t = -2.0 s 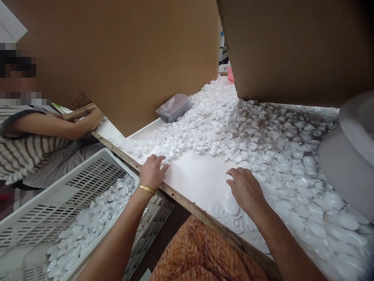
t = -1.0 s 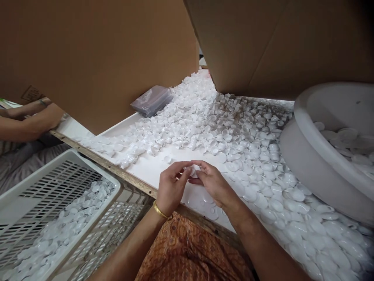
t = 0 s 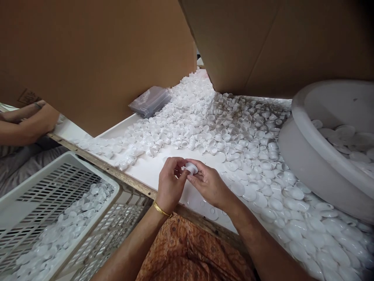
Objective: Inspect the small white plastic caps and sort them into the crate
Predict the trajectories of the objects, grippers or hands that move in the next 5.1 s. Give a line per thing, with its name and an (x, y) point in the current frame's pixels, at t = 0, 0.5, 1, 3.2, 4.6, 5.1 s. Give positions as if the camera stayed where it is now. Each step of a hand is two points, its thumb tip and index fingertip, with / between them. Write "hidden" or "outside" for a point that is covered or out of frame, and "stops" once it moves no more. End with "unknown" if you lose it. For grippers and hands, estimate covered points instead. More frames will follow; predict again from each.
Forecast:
white plastic disc cap: hidden hidden hidden (219, 157) (189, 169) (193, 164)
small white plastic spout piece: hidden (166, 160) (166, 160) (166, 160) (184, 168) (189, 165)
left hand: (186, 170)/(187, 164) (188, 176)/(193, 165) (195, 170)/(198, 160) (123, 176)/(123, 172) (185, 165)/(186, 165) (188, 164)/(190, 164)
right hand: (188, 176)/(184, 159) (189, 181)/(179, 168) (196, 176)/(187, 161) (221, 160)/(222, 154) (195, 169)/(192, 158) (194, 167)/(196, 155)

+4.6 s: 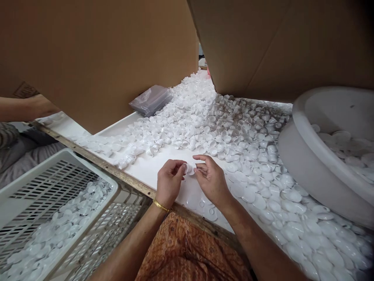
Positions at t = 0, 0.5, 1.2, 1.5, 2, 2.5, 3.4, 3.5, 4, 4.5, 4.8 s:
white plastic disc cap: (191, 169) (194, 164) (194, 162) (197, 161) (193, 167) (190, 163) hidden hidden hidden hidden hidden
white plastic disc cap: hidden hidden hidden hidden hidden hidden (201, 176) (199, 174) (182, 178) (182, 178) (188, 173)
small white plastic spout piece: hidden hidden hidden hidden hidden hidden (155, 151) (158, 156) (176, 170) (175, 174) (182, 173)
left hand: (186, 165)/(187, 165) (189, 164)/(192, 164) (189, 163)/(191, 163) (195, 165)/(191, 152) (192, 170)/(198, 165) (191, 165)/(193, 161) (156, 156)/(155, 150) (160, 159)/(161, 153) (175, 168)/(176, 165) (176, 173)/(179, 174) (184, 170)/(184, 169)
right hand: (196, 169)/(194, 159) (195, 168)/(198, 156) (193, 169)/(199, 154) (198, 166)/(201, 153) (197, 171)/(196, 164) (196, 169)/(197, 155) (202, 177)/(203, 178) (197, 175)/(199, 176) (193, 175)/(191, 173) (185, 182)/(183, 174) (193, 176)/(188, 170)

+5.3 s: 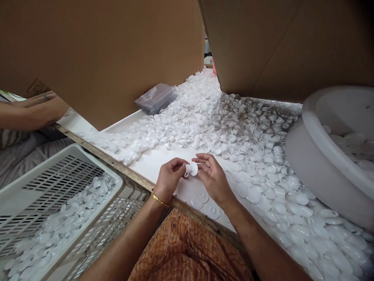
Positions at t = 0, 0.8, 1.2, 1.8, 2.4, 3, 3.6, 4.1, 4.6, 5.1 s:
white plastic disc cap: (193, 169) (194, 164) (195, 164) (197, 164) (82, 193) hidden hidden hidden hidden hidden
white plastic disc cap: hidden hidden hidden hidden (203, 194) (198, 173) (198, 165) (197, 163) (198, 165) (118, 167)
small white plastic spout piece: hidden hidden hidden hidden hidden (168, 143) (194, 167) hidden hidden hidden
left hand: (189, 166)/(189, 166) (195, 167)/(198, 161) (194, 166)/(197, 166) (198, 168)/(200, 169) (88, 191)/(90, 189) (169, 146)/(170, 145) (193, 166)/(195, 163) (196, 166)/(198, 152) (198, 168)/(202, 164) (118, 173)/(122, 168)
right hand: (198, 171)/(197, 158) (194, 170)/(195, 154) (198, 170)/(197, 155) (200, 170)/(199, 159) (207, 200)/(202, 189) (198, 173)/(195, 168) (197, 170)/(194, 160) (197, 169)/(193, 159) (200, 170)/(193, 161) (211, 169)/(208, 158)

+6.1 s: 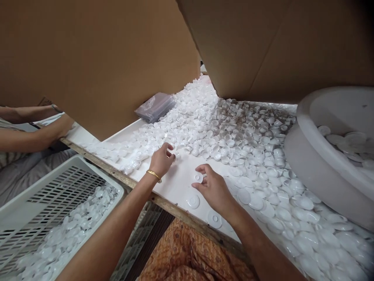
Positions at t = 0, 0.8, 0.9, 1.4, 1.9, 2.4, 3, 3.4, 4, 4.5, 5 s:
white plastic disc cap: (198, 178) (205, 176) (205, 176) (206, 176) (204, 177) (203, 174) (194, 171) (195, 171) hidden hidden hidden
small white plastic spout piece: (172, 152) (195, 171) (194, 172) (188, 172) hidden hidden hidden hidden hidden hidden hidden
white plastic disc cap: (192, 200) (192, 200) (192, 200) (192, 200) (192, 200) (192, 200) (192, 200) (192, 200) (193, 202) (199, 175) (200, 174)
small white plastic spout piece: hidden hidden hidden hidden hidden hidden hidden hidden (174, 175) (177, 173) (195, 172)
left hand: (172, 157)/(174, 153) (192, 172)/(191, 172) (192, 171)/(190, 172) (189, 171)/(190, 170) (197, 176)/(198, 179) (202, 176)/(197, 170) (192, 174)/(194, 171) (195, 174)/(196, 175) (88, 192)/(92, 193) (178, 175)/(178, 173) (198, 179)/(202, 177)
right hand: (195, 183)/(195, 172) (194, 177)/(196, 166) (193, 176)/(194, 167) (203, 164)/(198, 162) (214, 158)/(197, 158) (199, 176)/(203, 149) (193, 177)/(194, 173) (197, 175)/(197, 173) (194, 211)/(189, 199) (201, 171)/(197, 170) (203, 167)/(197, 169)

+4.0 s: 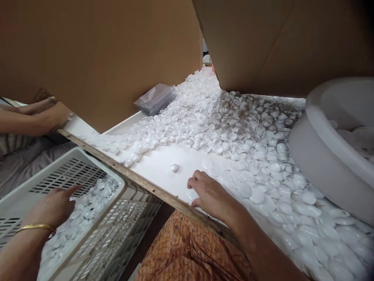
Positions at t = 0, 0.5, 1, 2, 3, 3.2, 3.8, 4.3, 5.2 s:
white plastic disc cap: (192, 194) (200, 167) (200, 166) (192, 165) hidden hidden hidden hidden hidden
small white plastic spout piece: (174, 168) (177, 166) (195, 164) hidden hidden hidden hidden hidden hidden
white plastic disc cap: hidden hidden hidden hidden (214, 164) (207, 164) (211, 161) (202, 161) (197, 162)
small white plastic spout piece: hidden hidden hidden hidden hidden hidden (204, 142) (198, 165) hidden
left hand: (86, 183)/(91, 184) (178, 167)/(177, 166) (198, 171)/(202, 170) (192, 168)/(196, 167) unknown
right hand: (194, 203)/(189, 191) (201, 163)/(197, 163) (203, 160)/(197, 162) (194, 170)/(188, 159) (212, 167)/(211, 157) (207, 171)/(207, 161) (215, 158)/(210, 156) (205, 161)/(201, 157) (200, 169)/(195, 158)

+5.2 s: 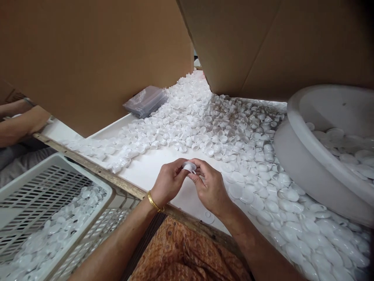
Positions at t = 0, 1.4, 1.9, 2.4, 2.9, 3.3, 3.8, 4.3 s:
white plastic disc cap: hidden (202, 165) (195, 167) (194, 162) (195, 161) (190, 168) (186, 170) hidden
small white plastic spout piece: hidden (184, 146) (191, 170) hidden hidden hidden hidden hidden
left hand: (190, 168)/(195, 166) (182, 148)/(183, 147) (189, 168)/(188, 170) (188, 166)/(189, 169) (189, 165)/(189, 165) (189, 171)/(193, 170) (188, 173)/(189, 173) unknown
right hand: (192, 174)/(188, 163) (199, 164)/(199, 161) (199, 162)/(193, 161) (192, 169)/(191, 156) (194, 168)/(191, 155) (190, 172)/(184, 162) (188, 177)/(181, 164) (219, 169)/(215, 167)

